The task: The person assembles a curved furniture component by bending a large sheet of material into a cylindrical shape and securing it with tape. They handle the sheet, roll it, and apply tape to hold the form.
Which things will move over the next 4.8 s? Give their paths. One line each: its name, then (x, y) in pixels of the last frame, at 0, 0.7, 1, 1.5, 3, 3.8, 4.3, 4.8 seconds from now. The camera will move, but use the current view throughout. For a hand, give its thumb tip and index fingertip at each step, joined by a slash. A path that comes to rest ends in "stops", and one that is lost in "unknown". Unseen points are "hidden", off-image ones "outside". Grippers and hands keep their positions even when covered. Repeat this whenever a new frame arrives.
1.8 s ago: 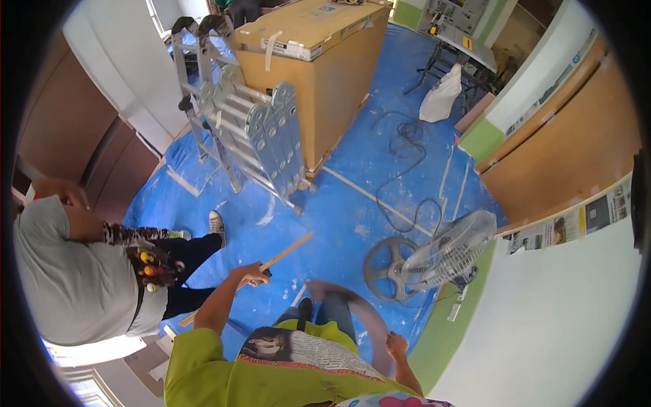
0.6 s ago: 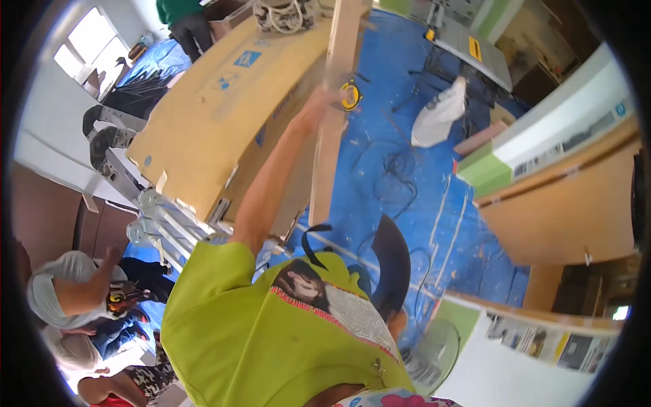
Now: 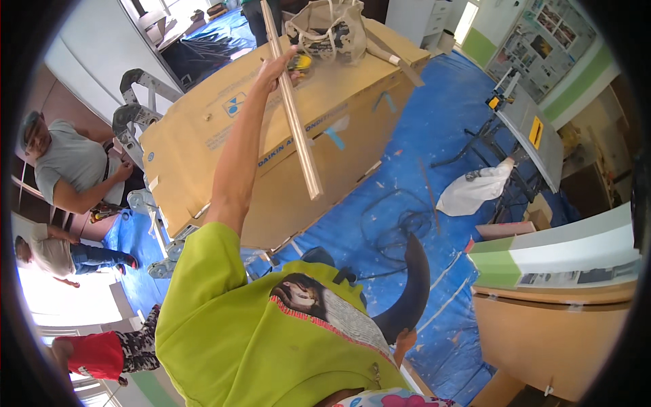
long wooden strip: (285, 86) (298, 87) (267, 89) (325, 71) (399, 42) (363, 71) (396, 64) (416, 60)
yellow and black tape measure: (300, 65) (289, 67) (283, 68) (341, 37) outside (346, 12) outside outside
narrow dark laminate strip: (412, 295) (422, 274) (414, 252) (413, 263) (487, 260) (526, 199) (526, 199) (529, 261)
beige canvas tool bag: (328, 33) (328, 33) (328, 33) (340, 28) hidden (323, 35) (373, 8) outside
metal file with white handle: (378, 51) (378, 51) (378, 51) (378, 51) (378, 51) (378, 51) (379, 36) (518, 239)
left hand: (294, 48)/(289, 62) (314, 62)/(279, 55) (293, 56)/(290, 59) (332, 31)/(340, 35) outside (358, 1)/outside unknown
right hand: (404, 327)/(410, 327) (426, 305)/(430, 302) (418, 289)/(422, 287) (420, 289)/(425, 285) (494, 268)/(495, 268) (460, 112)/(465, 100) (379, 58)/(381, 53) (511, 257)/(515, 256)

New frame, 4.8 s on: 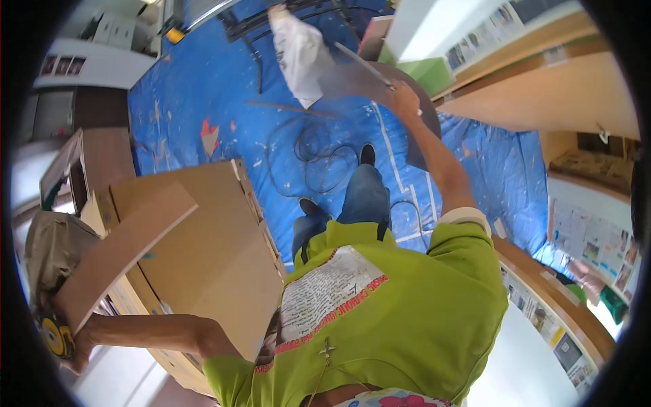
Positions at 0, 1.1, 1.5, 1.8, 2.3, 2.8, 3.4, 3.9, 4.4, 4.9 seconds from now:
long wooden strip: (102, 267) (235, 133) (402, 212) (501, 211) (562, 188) (596, 218) (598, 213) (601, 191) (602, 183) (598, 189)
yellow and black tape measure: hidden (110, 129) (402, 207) (488, 250) (548, 230) (589, 231) (595, 217) (599, 203) (600, 197) (598, 194)
narrow dark laminate strip: (402, 86) (492, 144) (510, 150) (533, 164) hidden hidden (580, 212) (586, 194) (584, 184) (591, 187)
beige canvas tool bag: (56, 252) (212, 23) (404, 116) (482, 179) (541, 196) (584, 226) (591, 213) (593, 194) (593, 189) (592, 187)
metal file with white handle: (368, 68) (462, 124) (502, 143) (519, 152) (537, 177) (557, 188) (573, 197) (580, 188) (579, 185) (582, 201)
right hand: (387, 91)/(391, 81) (474, 142)/(470, 135) (512, 161)/(511, 152) (525, 162)/(524, 155) (535, 182)/(534, 178) (564, 202)/(564, 200) (573, 212)/(573, 209) (578, 200)/(579, 197) (577, 200)/(578, 196) (582, 209)/(584, 205)

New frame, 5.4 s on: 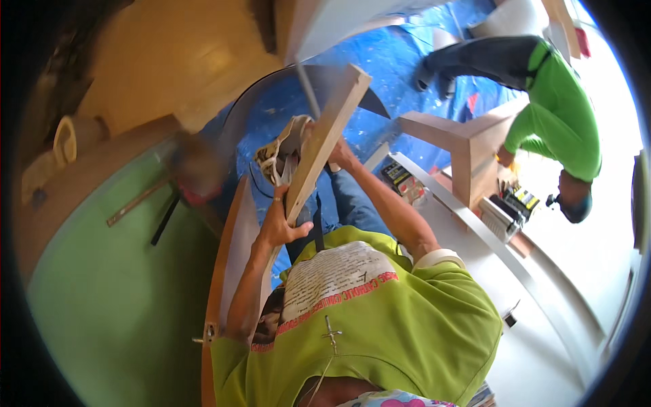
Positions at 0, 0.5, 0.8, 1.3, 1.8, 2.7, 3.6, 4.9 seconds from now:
long wooden strip: (313, 163) (385, 167) (472, 130) (553, 115) (561, 55) (562, 7) outside outside
yellow and black tape measure: (303, 217) (363, 187) (409, 165) (514, 126) (541, 59) (577, 20) outside outside
beige canvas tool bag: (288, 155) (345, 166) (392, 141) (479, 104) (507, 53) (539, 19) (530, 36) (525, 54)
metal file with white handle: (313, 107) (380, 117) (460, 112) (525, 98) (551, 59) (577, 49) (574, 51) (564, 68)
left hand: (310, 226)/(294, 187) (355, 226)/(348, 180) (433, 181)/(428, 131) (529, 143)/(529, 103) (550, 66)/(548, 47) (573, 14)/(567, 12) outside outside
right hand: (314, 139)/(311, 132) (376, 168)/(371, 162) (437, 150)/(428, 144) (520, 125)/(503, 105) (543, 61)/(537, 54) (568, 36)/(565, 36) (565, 37)/(562, 39) (557, 56)/(555, 56)

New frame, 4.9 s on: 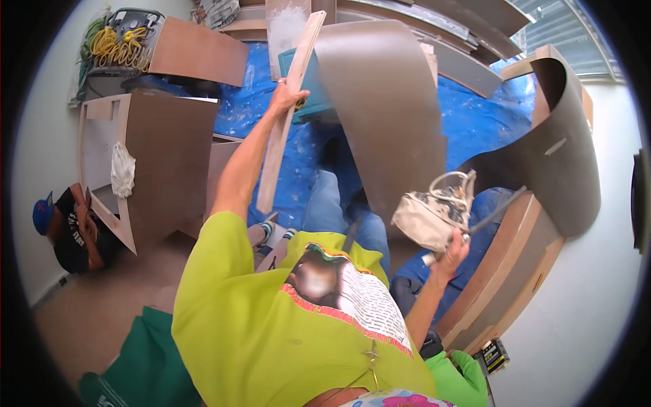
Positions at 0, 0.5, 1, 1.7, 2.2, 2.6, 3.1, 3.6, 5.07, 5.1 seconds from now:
long wooden strip: (287, 107) (290, 95) (268, 66) (366, 151) (494, 257) (517, 268) (534, 255) (542, 239) stops
yellow and black tape measure: (299, 101) (307, 83) (303, 76) stops
beige canvas tool bag: (432, 217) (413, 207) (433, 232) (449, 280) (499, 315) (524, 311) (528, 302) stops
metal file with white handle: (483, 222) (464, 229) (464, 271) (474, 315) (509, 348) (520, 334) (496, 320) (515, 313) hidden hidden
large gray-brown laminate sheet: (387, 117) (387, 117) (387, 117) (387, 117) (387, 117) (387, 117) (387, 117) (387, 117) (450, 99) (453, 98)
left hand: (308, 91)/(286, 81) (308, 72)/(294, 71) (287, 55)/(271, 51) (383, 187)/(387, 158) (484, 272)/(501, 254) (512, 284)/(523, 265) (532, 267)/(541, 266) (506, 279)/(514, 270) (444, 125)/(441, 122) (442, 127)/(439, 126)
right hand: (457, 229)/(457, 223) (438, 225)/(439, 223) (449, 257)/(450, 256) (465, 304)/(466, 302) (509, 338)/(510, 337) (525, 324)/(521, 325) (500, 315)/(497, 316) (510, 313)/(512, 313) (427, 112)/(438, 94) (411, 103)/(420, 83)

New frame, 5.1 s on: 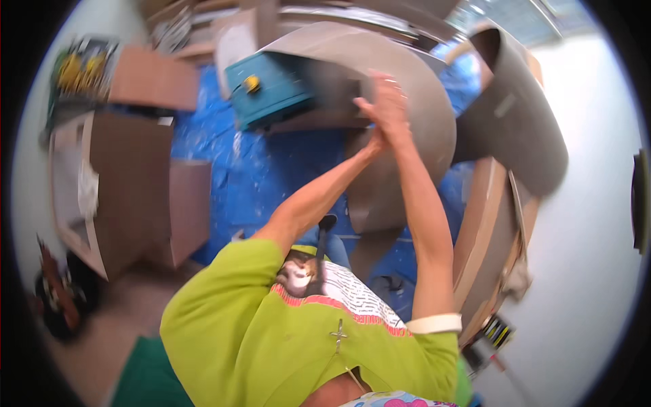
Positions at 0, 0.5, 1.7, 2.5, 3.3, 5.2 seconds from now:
large gray-brown laminate sheet: (417, 97) (422, 170) (426, 280) (348, 215) (422, 219) (442, 305)
left hand: (399, 114)/(397, 114) (358, 159)/(356, 148) (600, 171)/(600, 174) (400, 174)/(424, 187) (398, 169)/(447, 158) (603, 264)/(604, 252)
right hand: (366, 93)/(374, 73) (435, 187)/(435, 167) (352, 306)/(367, 313) (488, 214)/(488, 198) (490, 247)/(496, 249) outside

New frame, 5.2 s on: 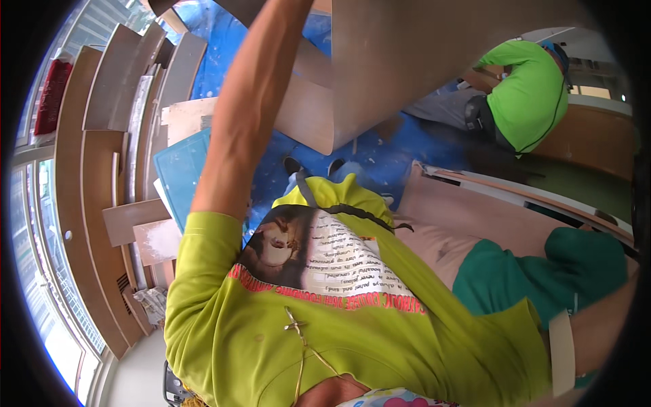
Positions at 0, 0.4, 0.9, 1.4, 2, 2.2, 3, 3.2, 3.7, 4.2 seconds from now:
large gray-brown laminate sheet: (407, 61) (427, 56) (334, 281) (311, 252) (290, 269) (305, 266) (295, 249) (287, 250) (277, 254) (302, 276)
right hand: (564, 200)/(565, 182) (510, 249)/(514, 234) (552, 286)/(561, 261) (590, 304)/(600, 240) (399, 229)/(390, 218) (408, 242)/(409, 230) (389, 267)/(389, 256) (376, 255)/(372, 245) (417, 221)/(416, 222) (307, 267)/(313, 239)

